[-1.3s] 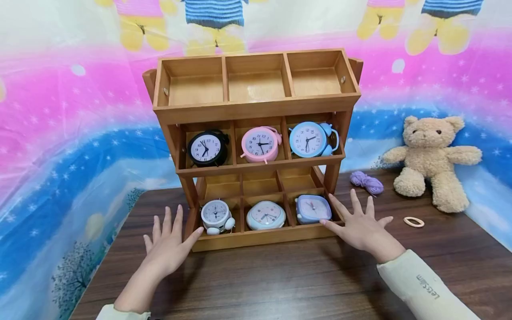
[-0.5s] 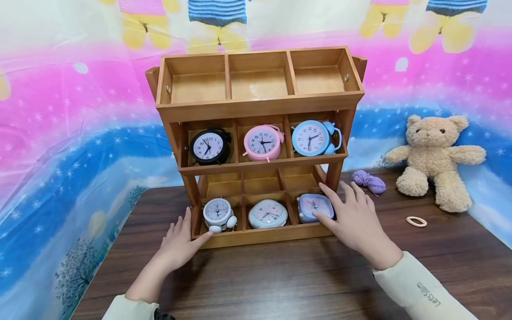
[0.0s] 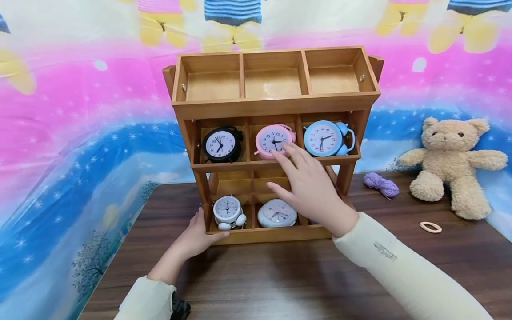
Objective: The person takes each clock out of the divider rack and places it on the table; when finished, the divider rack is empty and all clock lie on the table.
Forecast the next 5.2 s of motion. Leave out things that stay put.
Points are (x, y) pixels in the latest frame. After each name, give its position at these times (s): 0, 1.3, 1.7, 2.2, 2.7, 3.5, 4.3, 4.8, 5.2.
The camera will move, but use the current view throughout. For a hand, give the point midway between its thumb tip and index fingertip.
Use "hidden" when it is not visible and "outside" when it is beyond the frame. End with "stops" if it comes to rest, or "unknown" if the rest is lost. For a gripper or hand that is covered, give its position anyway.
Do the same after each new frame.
black round alarm clock: (222, 145) (220, 142) (220, 143) (218, 139) (217, 140) (222, 221) (224, 263) (224, 266) (225, 267)
right hand: (265, 167) (210, 143) (208, 145) (202, 138) (202, 137) (206, 217) (208, 259) (208, 262) (209, 264)

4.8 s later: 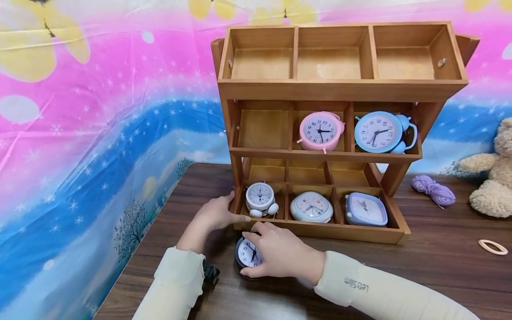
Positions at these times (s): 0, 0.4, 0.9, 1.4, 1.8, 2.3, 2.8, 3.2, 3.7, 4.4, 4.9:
pink round alarm clock: (321, 132) (321, 132) (321, 132) (321, 132) (320, 130) (320, 130) (322, 125) (318, 135) (310, 193) (310, 244) (309, 256)
right hand: (239, 248) (239, 250) (237, 232) (276, 145) (300, 127) (305, 130) (304, 124) (300, 132) (291, 190) (294, 241) (293, 251)

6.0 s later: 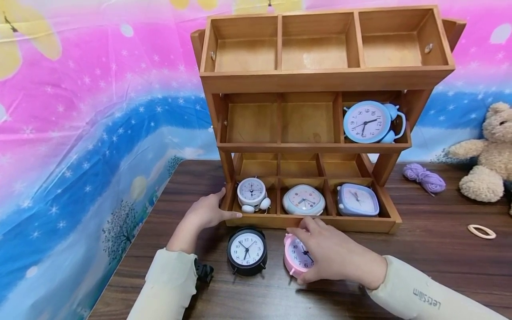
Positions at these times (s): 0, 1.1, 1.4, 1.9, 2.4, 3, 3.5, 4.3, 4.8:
blue twin-bell alarm clock: (369, 123) (367, 122) (367, 122) (367, 123) (367, 122) (369, 117) (371, 116) (372, 133) (368, 186)
right hand: (284, 249) (348, 118) (353, 118) (344, 120) (346, 120) (350, 112) (351, 111) (349, 133) (348, 181)

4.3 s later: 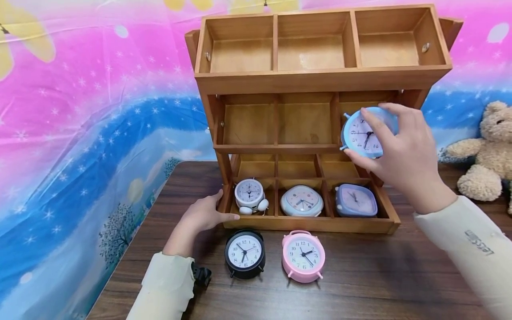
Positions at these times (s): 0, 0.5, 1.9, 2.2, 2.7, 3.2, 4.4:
blue twin-bell alarm clock: (370, 133) (365, 187) (380, 247) (380, 246) (380, 246) (380, 247) (377, 241)
right hand: (346, 133) (346, 182) (360, 238) (362, 237) (360, 237) (357, 236) (281, 189)

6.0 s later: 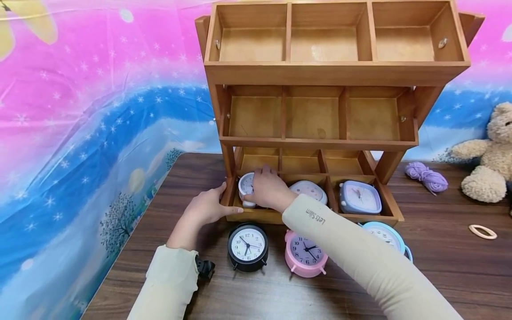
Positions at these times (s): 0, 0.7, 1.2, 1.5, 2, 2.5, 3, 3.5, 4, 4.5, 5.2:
white twin-bell alarm clock: (252, 188) (253, 185) (253, 183) (255, 185) (257, 196) (252, 229) (242, 282) (237, 298) stops
right hand: (247, 185) (248, 181) (249, 176) (250, 177) (250, 190) (246, 220) (234, 268) (228, 289) stops

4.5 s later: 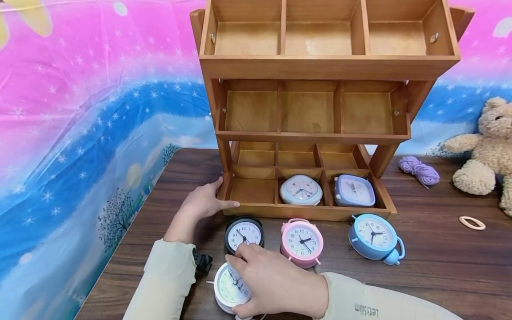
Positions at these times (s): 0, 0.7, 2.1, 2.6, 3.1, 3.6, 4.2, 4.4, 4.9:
right hand: (225, 278) (223, 279) (276, 189) (290, 186) (291, 188) (290, 188) (290, 184) stops

